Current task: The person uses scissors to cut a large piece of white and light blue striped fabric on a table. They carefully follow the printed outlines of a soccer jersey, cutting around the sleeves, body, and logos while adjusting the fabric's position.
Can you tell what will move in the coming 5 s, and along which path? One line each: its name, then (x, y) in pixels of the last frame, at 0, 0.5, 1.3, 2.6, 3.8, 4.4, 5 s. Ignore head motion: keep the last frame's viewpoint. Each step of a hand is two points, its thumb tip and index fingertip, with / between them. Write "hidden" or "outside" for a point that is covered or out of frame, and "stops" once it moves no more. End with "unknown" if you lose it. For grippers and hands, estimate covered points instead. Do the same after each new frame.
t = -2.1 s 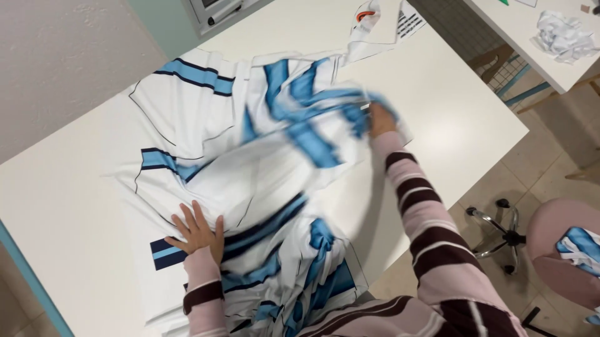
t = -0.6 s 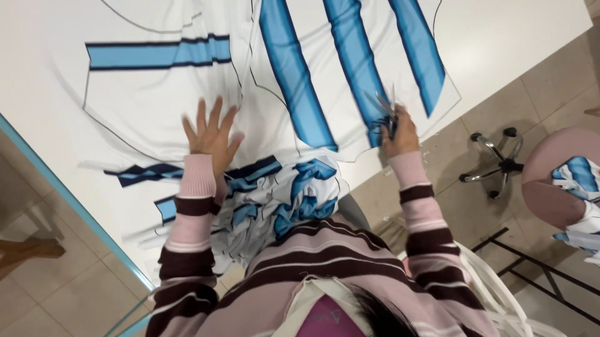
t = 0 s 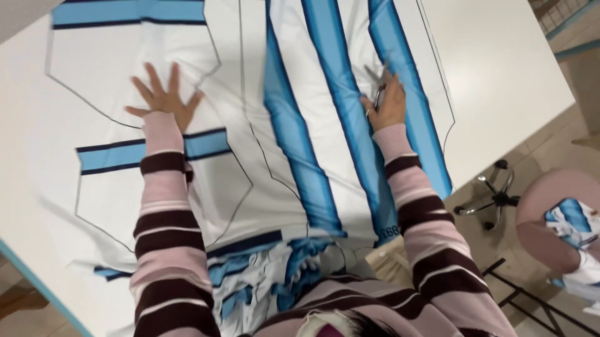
metal scissors: (381, 88) (402, 34) (332, 238) (315, 225) (317, 210) (314, 197) (316, 196)
large white and blue striped jersey fabric: (253, 131) (260, 136) (273, 193) (271, 190) stops
left hand: (203, 95)/(174, 62) (158, 44)/(125, 24) (293, 223)/(302, 218) (292, 216)/(297, 211) stops
right hand: (364, 95)/(389, 72) (393, 32)/(416, 13) (328, 248)/(328, 251) (301, 233)/(310, 241) (304, 219)/(309, 227) (304, 201)/(312, 218) (303, 203)/(311, 216)

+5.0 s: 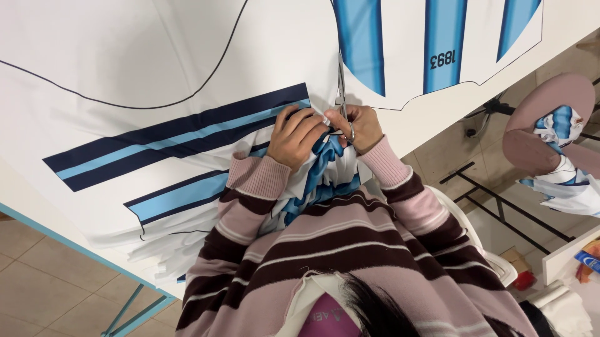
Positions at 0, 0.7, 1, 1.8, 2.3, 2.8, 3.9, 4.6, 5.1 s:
metal scissors: (343, 102) (344, 90) (344, 89) (348, 79) (353, 75) (357, 69) (371, 59) (371, 47) (380, 41)
large white and blue striped jersey fabric: (285, 90) (286, 91) (286, 91) (288, 91) (290, 93) (292, 93) (296, 98) (293, 100) (295, 104)
left hand: (319, 130)/(323, 124) (319, 132)/(323, 127) (319, 133)/(323, 127) (319, 136)/(324, 129) (319, 138)/(326, 131) (321, 138)/(327, 132) (320, 147)/(328, 139) (319, 155)/(327, 150) (321, 159)/(327, 153)
right hand: (327, 111)/(335, 129) (330, 96)/(337, 117) (329, 97)/(337, 116) (337, 89)/(344, 109) (340, 92)/(350, 105) (347, 86)/(355, 101) (359, 85)/(372, 92) (361, 79)/(374, 82) (377, 78)/(389, 78)

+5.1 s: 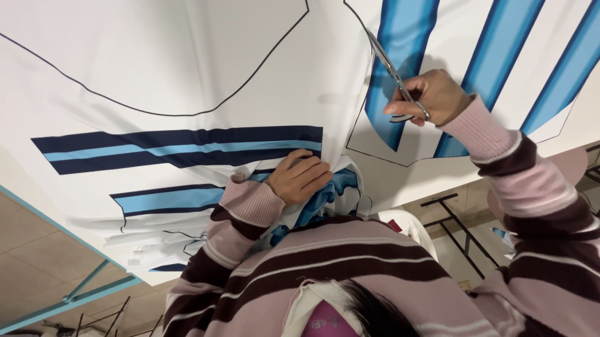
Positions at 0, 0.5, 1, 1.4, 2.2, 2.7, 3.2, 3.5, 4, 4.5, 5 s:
metal scissors: (395, 78) (394, 65) (398, 61) (396, 52) (400, 44) (375, 40) (434, 67) (485, 89) (526, 101) (359, 155) (351, 131)
large white and blue striped jersey fabric: (307, 120) (307, 121) (308, 123) (308, 122) (310, 122) (306, 120) (301, 99) (297, 89) (304, 98) (304, 116) (295, 114)
left hand: (322, 175)/(329, 170) (323, 178)/(329, 174) (323, 179)/(328, 175) (322, 181)/(330, 176) (323, 182)/(331, 176) (322, 181)/(330, 176) (238, 114)/(219, 83) (190, 117)/(131, 80) (229, 193)/(206, 176) (310, 151)/(317, 143) (320, 167)/(319, 160)
right hand: (386, 110)/(397, 112) (384, 99)/(397, 97) (395, 100)/(406, 98) (390, 87)/(401, 84) (393, 83)/(413, 79) (368, 78)/(390, 74) (416, 83)/(430, 63) (446, 102)/(497, 77) (486, 114)/(529, 99) (356, 174)/(355, 168) (346, 150)/(348, 149)

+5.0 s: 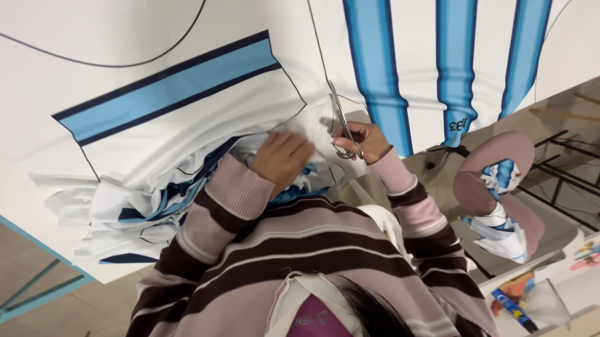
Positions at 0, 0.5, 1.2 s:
left hand: (310, 157)/(308, 150) (298, 147)/(304, 117) (299, 148)/(304, 119)

